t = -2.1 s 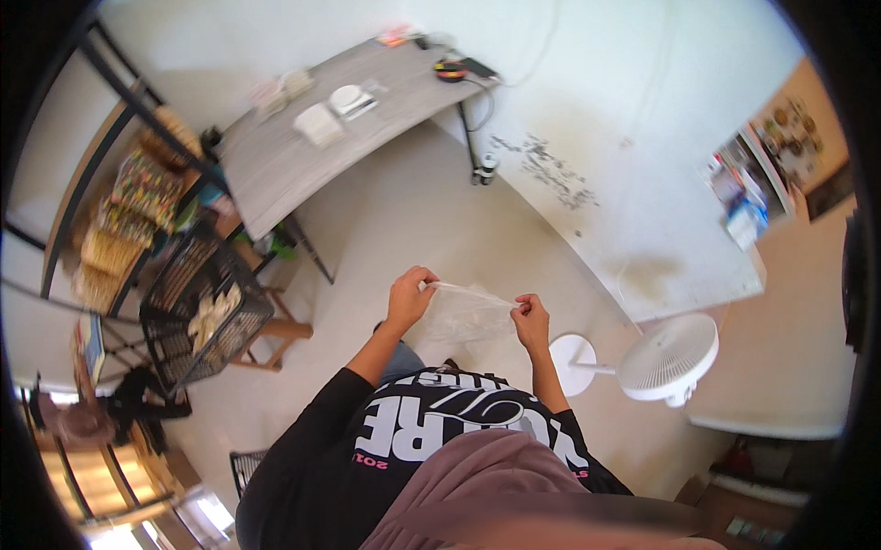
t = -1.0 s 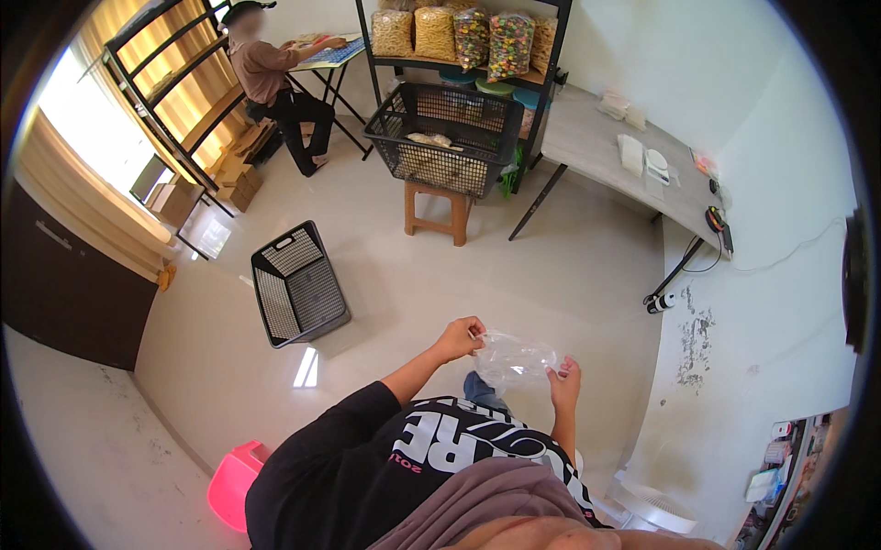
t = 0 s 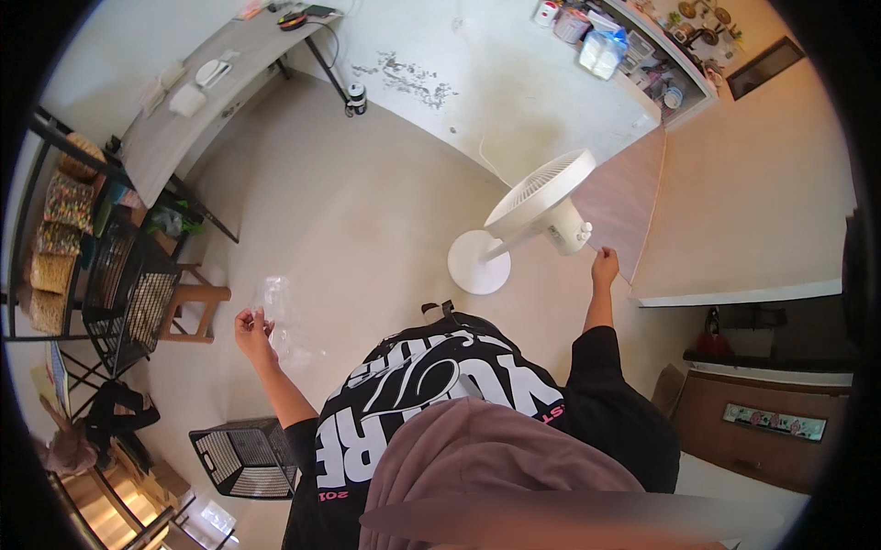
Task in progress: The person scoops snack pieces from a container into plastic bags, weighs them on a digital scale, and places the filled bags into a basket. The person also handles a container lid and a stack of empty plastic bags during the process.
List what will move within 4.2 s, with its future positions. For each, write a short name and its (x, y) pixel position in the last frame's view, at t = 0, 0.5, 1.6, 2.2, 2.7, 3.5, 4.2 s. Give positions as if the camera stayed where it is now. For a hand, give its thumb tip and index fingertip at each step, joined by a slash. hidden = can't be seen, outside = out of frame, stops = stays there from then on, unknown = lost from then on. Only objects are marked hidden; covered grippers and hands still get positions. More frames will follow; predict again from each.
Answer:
large clear plastic bag: (286, 316) (317, 274) (281, 332) (286, 340) (292, 335) (291, 332) (284, 302)
left hand: (260, 310)/(253, 311) (286, 302)/(279, 302) (267, 341)/(263, 342) (267, 349)/(262, 351) (271, 346)/(266, 349) (272, 342)/(267, 345) (266, 307)/(262, 310)
right hand: (599, 249)/(603, 248) (582, 227)/(590, 223) (576, 209)/(584, 210) (590, 207)/(598, 207) (588, 206)/(597, 210) (589, 202)/(595, 203) (575, 87)/(577, 83)

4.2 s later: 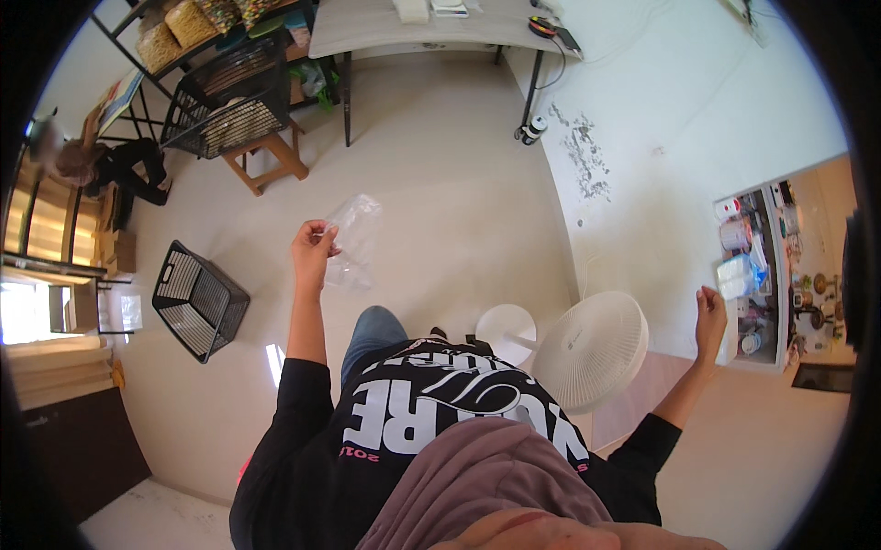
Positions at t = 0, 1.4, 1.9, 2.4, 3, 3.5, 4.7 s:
large clear plastic bag: (351, 239) (359, 68) (395, 24) (414, 47) (403, 125) (420, 130) (421, 135)
left hand: (335, 230)/(329, 227) (344, 50)/(338, 49) (360, 16)/(356, 15) (374, 46)/(376, 38) (366, 111)/(365, 110) (382, 99)/(380, 100) (390, 111)/(389, 112)
right hand: (701, 292)/(705, 290) (384, 67)/(374, 72) (427, 35)/(429, 36) (447, 57)/(448, 58) (432, 132)/(433, 136) (449, 166)/(461, 170) (662, 382)/(665, 383)

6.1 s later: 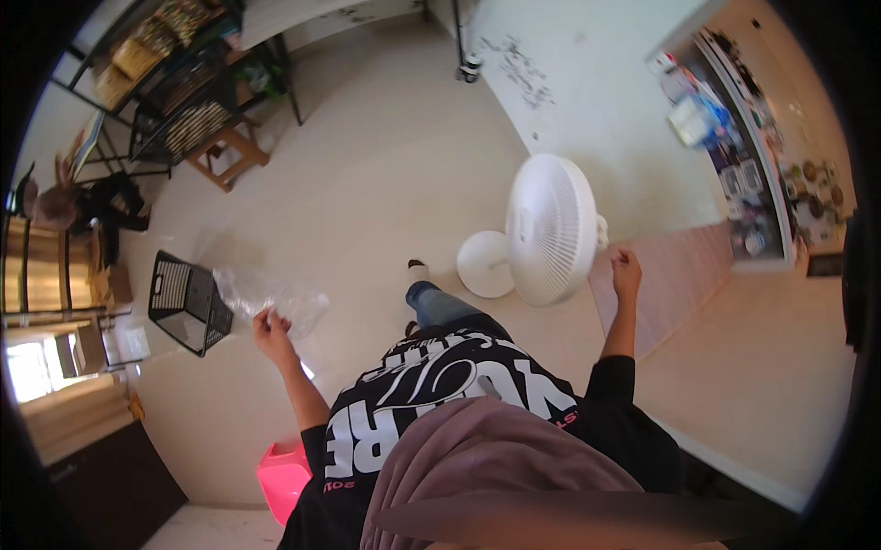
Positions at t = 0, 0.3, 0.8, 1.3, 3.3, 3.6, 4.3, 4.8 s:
large clear plastic bag: (273, 298) (320, 343) (336, 286) (332, 274) (298, 174) (305, 126) (307, 5) outside
left hand: (272, 310)/(271, 309) (270, 319)/(270, 320) (288, 281)/(287, 282) (293, 280)/(292, 282) (238, 182)/(238, 186) (255, 134)/(254, 137) (284, 34)/(273, 18) (268, 15)/(289, 14)
right hand: (615, 257)/(621, 250) (604, 259)/(611, 253) (595, 259)/(602, 253) (592, 258)/(601, 252) (341, 149)/(339, 146) (358, 122)/(355, 111) outside outside

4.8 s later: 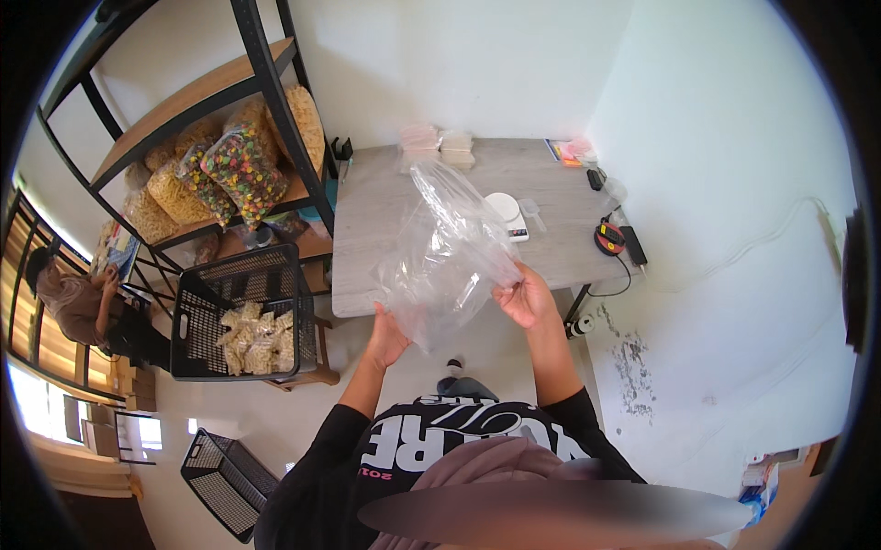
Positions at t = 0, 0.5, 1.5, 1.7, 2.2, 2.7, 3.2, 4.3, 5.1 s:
large clear plastic bag: (443, 254) (409, 253) (397, 267) (392, 265) (398, 264) (392, 272) (403, 253) (407, 259) (398, 223)
left hand: (383, 302)/(412, 297) (345, 277)/(336, 269) (344, 293)/(333, 291) (341, 292)/(332, 292) (336, 296)/(329, 296) (334, 309)/(326, 313) (351, 309)/(334, 310) (368, 278)/(352, 259) (371, 182)/(373, 186)
right hand: (516, 260)/(501, 254) (491, 221)/(488, 217) (447, 226)/(447, 203) (440, 247)/(444, 218) (447, 193)/(444, 176) (444, 242)/(446, 234) (468, 203)/(463, 203) (460, 256)/(475, 262) (450, 210)/(449, 203)

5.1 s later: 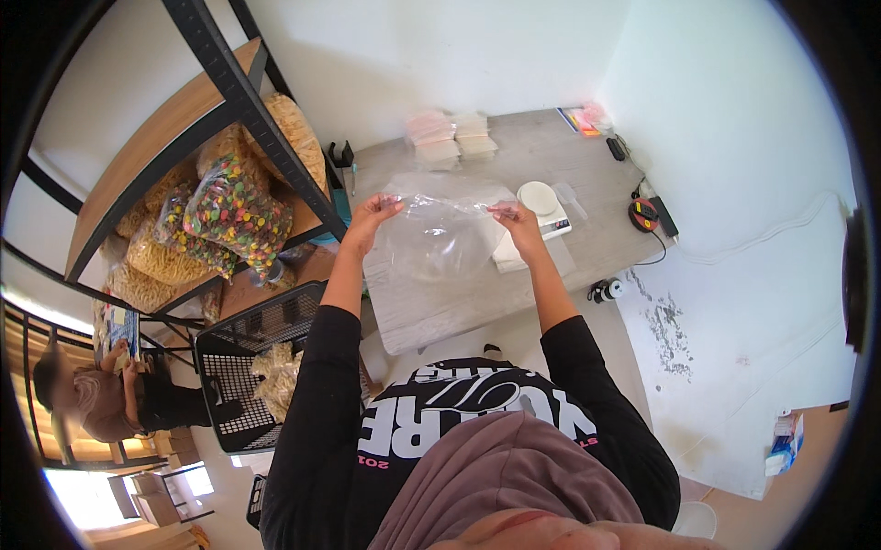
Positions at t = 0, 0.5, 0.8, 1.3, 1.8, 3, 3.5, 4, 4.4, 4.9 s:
large clear plastic bag: (438, 245) (440, 271) (436, 286) (424, 277) (421, 273) (421, 279) (415, 305) (415, 308) (431, 304) (424, 309)
left hand: (395, 203)/(397, 205) (398, 299)/(395, 308) (399, 317)/(394, 323) (390, 309)/(378, 308) (418, 280)/(406, 256) (416, 290)/(401, 273) (395, 302)/(392, 290) (365, 357)/(388, 331) (394, 336)/(388, 326) (393, 314)/(376, 302)
right hand: (492, 219)/(489, 211) (490, 288)/(491, 298) (486, 297)/(491, 298) (474, 276)/(479, 259) (432, 281)/(429, 245) (442, 278)/(434, 251) (473, 339)/(449, 306) (473, 331)/(458, 313) (486, 309)/(482, 306) (463, 303)/(465, 276)

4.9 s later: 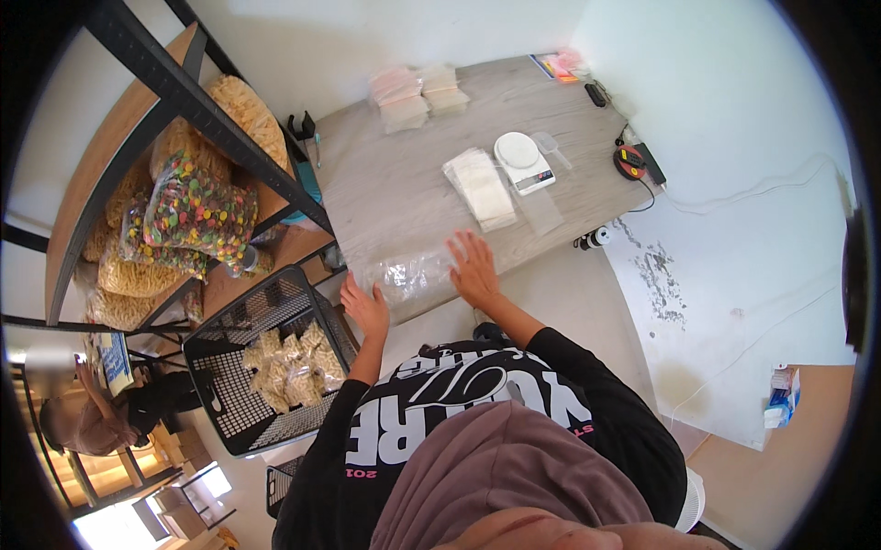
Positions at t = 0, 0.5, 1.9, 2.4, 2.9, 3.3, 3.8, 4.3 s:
large clear plastic bag: (410, 278) (415, 272) (416, 268) (427, 265) (424, 257) (525, 137) (662, 104) (631, 97)
left hand: (378, 285)/(358, 275) (408, 285)/(399, 261) (409, 282)/(399, 258) (411, 282)/(401, 256) (391, 260)/(377, 237) (383, 217)/(365, 203) (426, 199)/(411, 182) (428, 201)/(414, 184)
right hand: (450, 268)/(450, 239) (431, 285)/(428, 251) (432, 280)/(432, 247) (450, 303)/(437, 276) (445, 263)/(438, 260) (556, 172)/(555, 162) (671, 138)/(673, 129) (651, 118)/(651, 111)

